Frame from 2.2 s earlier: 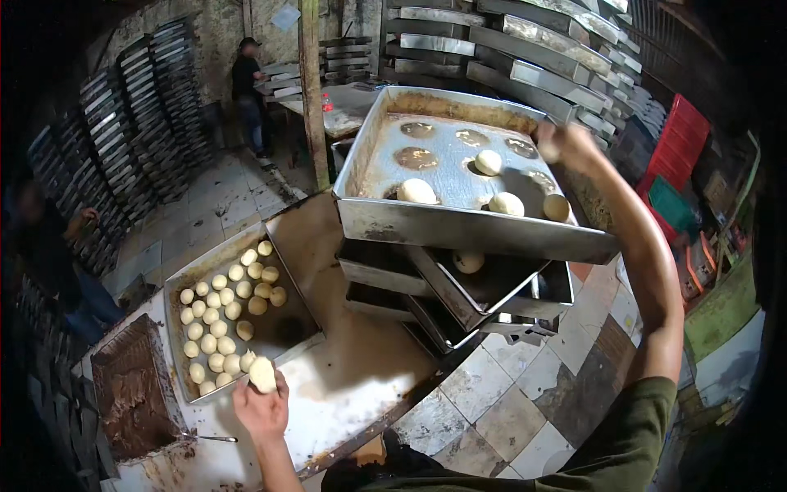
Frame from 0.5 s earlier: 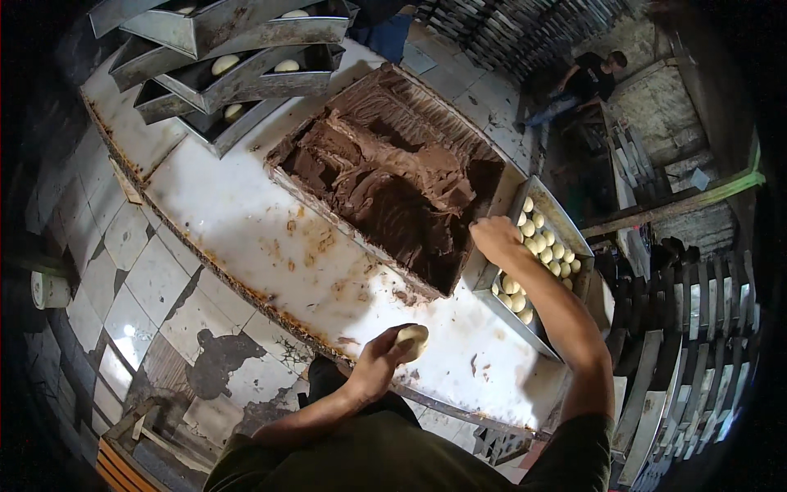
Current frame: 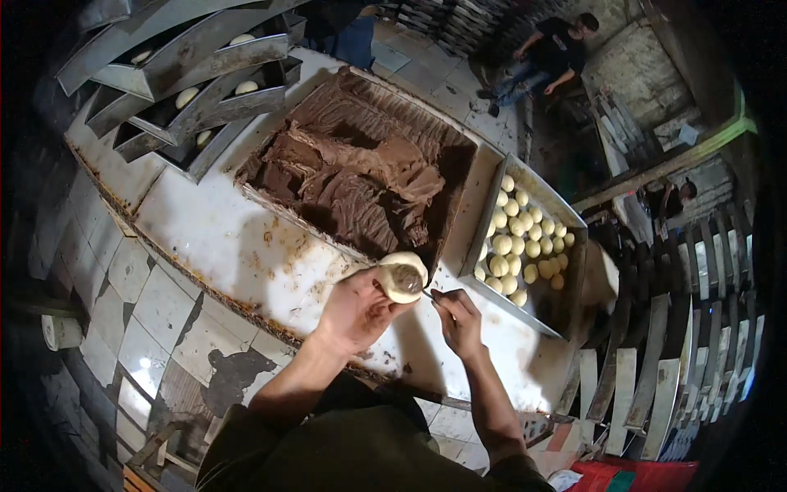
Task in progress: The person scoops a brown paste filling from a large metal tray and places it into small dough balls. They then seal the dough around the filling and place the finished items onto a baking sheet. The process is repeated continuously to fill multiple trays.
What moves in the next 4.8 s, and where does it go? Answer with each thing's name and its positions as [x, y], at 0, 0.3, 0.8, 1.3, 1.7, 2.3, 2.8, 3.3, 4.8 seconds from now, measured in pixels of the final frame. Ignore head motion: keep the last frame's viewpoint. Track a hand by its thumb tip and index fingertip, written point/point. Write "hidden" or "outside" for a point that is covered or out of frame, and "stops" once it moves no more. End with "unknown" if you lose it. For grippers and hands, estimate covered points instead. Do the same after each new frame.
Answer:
metal spoon: [423, 289] [433, 292] [446, 309] [446, 309] [446, 309] [446, 309] [446, 309] [446, 309] [404, 302]
pale dough ball: [401, 277] [355, 273] [432, 341] [488, 347] [460, 362] [471, 384] [692, 317] hidden hidden
pale dough ball: [518, 296] [518, 296] [518, 296] [518, 296] [512, 290] [565, 298] [522, 386] [497, 368] [366, 295]
left hand: [373, 271]/[403, 267] [348, 285]/[363, 269] [466, 348]/[472, 336] [532, 369]/[534, 355] [524, 304]/[526, 293] [567, 297]/[571, 285] [521, 380]/[525, 377] [490, 387]/[496, 369] [338, 293]/[364, 282]
right hand: [439, 303]/[438, 296] [439, 316]/[438, 305] [478, 367]/[482, 357] [519, 391]/[524, 379] [496, 371]/[501, 363] [507, 405]/[511, 397] [701, 334]/[702, 330] [588, 381]/[580, 366] [430, 309]/[422, 300]

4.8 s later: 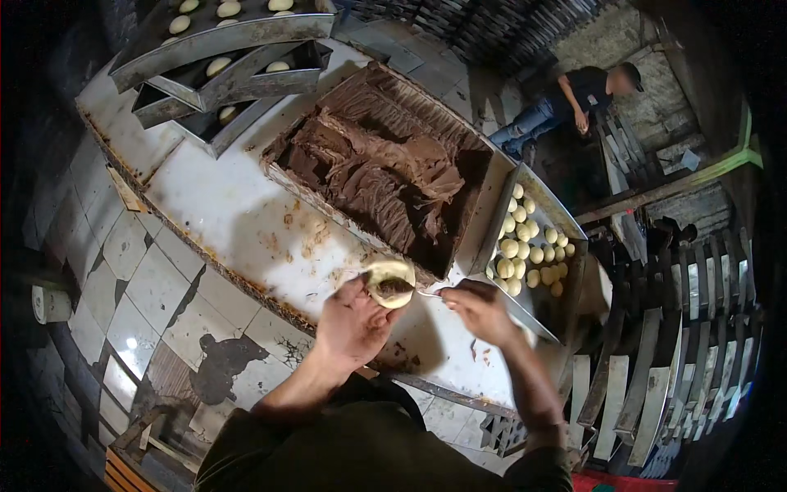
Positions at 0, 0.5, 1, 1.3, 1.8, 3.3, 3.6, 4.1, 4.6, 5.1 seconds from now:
metal spoon: [422, 293] [447, 291] [440, 301] [440, 301] [440, 301] [440, 301] [440, 301] [433, 287] [463, 204] [439, 281]
pale dough ball: [390, 282] [405, 297] [474, 347] [527, 367] [502, 355] [659, 394] stops
pale dough ball: hidden hidden hidden hidden hidden [486, 374] [519, 366] [394, 326] [448, 315] [416, 258]
left hand: [363, 278]/[390, 269] [404, 299]/[403, 274] [472, 343]/[477, 332] [535, 371]/[536, 362] [543, 335]/[545, 326] [487, 371]/[491, 358] [528, 369]/[530, 358] [402, 331]/[396, 317] [448, 337]/[432, 294] [388, 255]/[412, 250]
right hand: [447, 301]/[439, 291] [452, 307]/[455, 297] [483, 367]/[490, 358] [533, 380]/[537, 374] [504, 361]/[508, 353] [688, 381]/[684, 386] [615, 404]/[621, 393] [434, 309]/[439, 299] [473, 217]/[474, 218] [455, 298]/[457, 292]

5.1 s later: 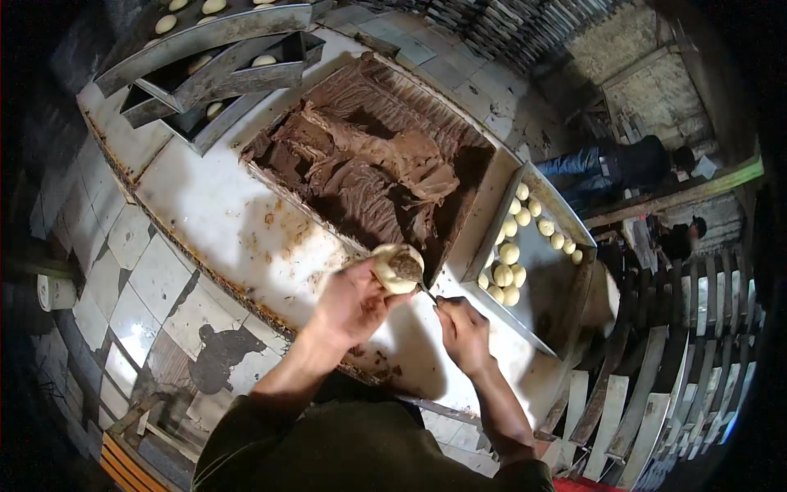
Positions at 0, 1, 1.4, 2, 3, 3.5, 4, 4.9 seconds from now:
metal spoon: [425, 290] [439, 309] stops
pale dough ball: [397, 267] [521, 390] [532, 395] [524, 395] [512, 362] [515, 433] [705, 396] hidden
pale dough ball: [518, 274] [518, 274] [518, 274] [518, 274] [518, 274] [498, 249] [515, 330] [450, 396]
left hand: [366, 263]/[394, 258] [519, 389]/[525, 385] [532, 386]/[533, 384] [535, 389]/[527, 390] [518, 296]/[512, 282] [504, 258]/[504, 249] [514, 331]/[518, 314] [448, 411]/[451, 379]
right hand: [441, 310]/[443, 304] [525, 404]/[544, 396] [537, 408]/[549, 390] [529, 399]/[539, 395] [505, 357]/[505, 355] [513, 441]/[512, 428] [708, 392]/[704, 394] [480, 343]/[487, 329]

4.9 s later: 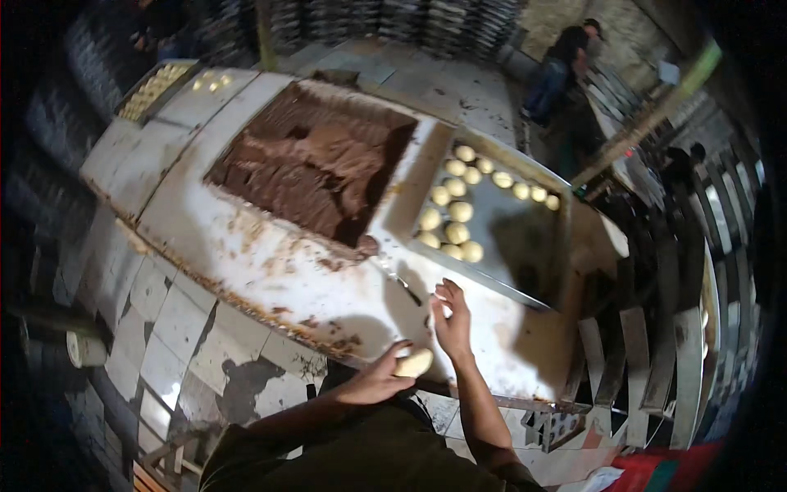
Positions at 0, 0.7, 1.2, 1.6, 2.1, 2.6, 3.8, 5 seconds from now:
metal spoon: [393, 273] [360, 218] [365, 231] [355, 283] [378, 277] stops
pale dough ball: [413, 363] [322, 306] [307, 291] [287, 255] [353, 313] [451, 359] [511, 331] [706, 290]
pale dough ball: [471, 251] [471, 251] [471, 251] [471, 251] [471, 251] [471, 251] [471, 251] [446, 298]
left hand: [417, 381]/[417, 347] [326, 302]/[340, 300] [290, 282]/[315, 282] [263, 249]/[285, 237] [348, 305]/[363, 297] [446, 357]/[460, 346] [433, 316]/[436, 306] [414, 310]/[418, 286]
right hand: [434, 301]/[444, 286] [382, 222]/[376, 211] [379, 224]/[388, 223] [361, 289]/[360, 285] [383, 273]/[368, 289] [462, 373]/[468, 350] [503, 337]/[504, 332] [724, 253]/[717, 242]

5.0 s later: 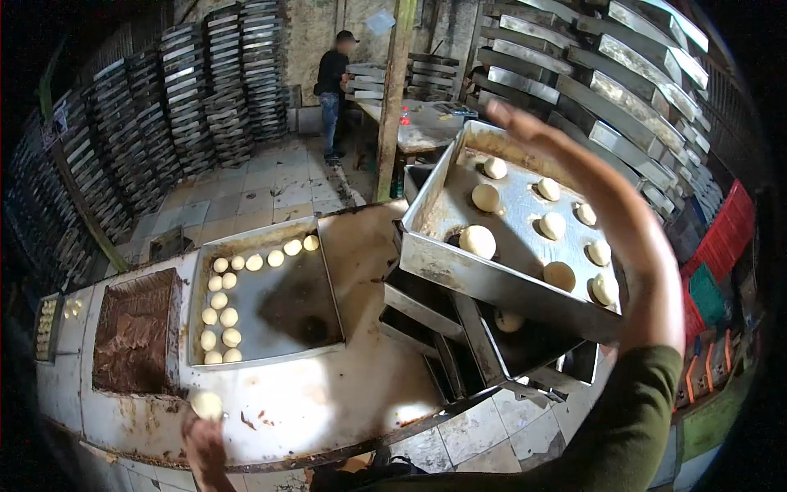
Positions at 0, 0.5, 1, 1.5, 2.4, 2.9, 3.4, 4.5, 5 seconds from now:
metal spoon: [193, 410] [193, 410] [185, 404] [160, 366] [186, 393] [182, 398] stops
pale dough ball: [207, 405] [306, 423] [189, 458] [159, 444] [133, 426] [137, 428] [138, 436] [134, 432] [139, 436]
left hand: [189, 424]/[186, 407] [318, 430]/[318, 414] [203, 460]/[199, 449] [167, 443]/[176, 435] [140, 432]/[141, 422] [149, 444]/[148, 420] [168, 451]/[133, 416] [129, 438]/[128, 419] [154, 440]/[158, 430]
right hand: [468, 113]/[465, 114] [325, 434]/[314, 422] [194, 418]/[192, 412] [165, 358]/[163, 356] [197, 403]/[194, 398] [167, 412]/[174, 419] [154, 422]/[158, 427] [157, 429]/[155, 420] [148, 424]/[150, 423]

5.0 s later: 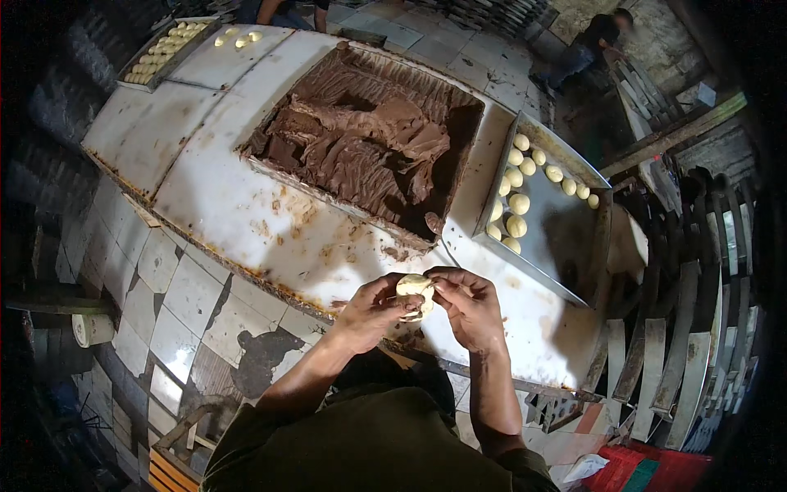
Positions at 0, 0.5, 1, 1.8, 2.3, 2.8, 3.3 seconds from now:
pale dough ball: [414, 295] [402, 284] [409, 288] [415, 268] [436, 310] [474, 320] [550, 347]
left hand: [414, 300]/[415, 281] [396, 286]/[406, 269] [391, 295]/[417, 289] [393, 267]/[419, 257] [427, 307]/[448, 288] [465, 306]/[472, 299] [549, 338]/[552, 323]
right hand: [440, 284]/[433, 278] [403, 312]/[408, 293] [422, 303]/[425, 291] [418, 299]/[429, 291] [455, 307]/[461, 289] [473, 341]/[491, 322] [547, 377]/[560, 377]

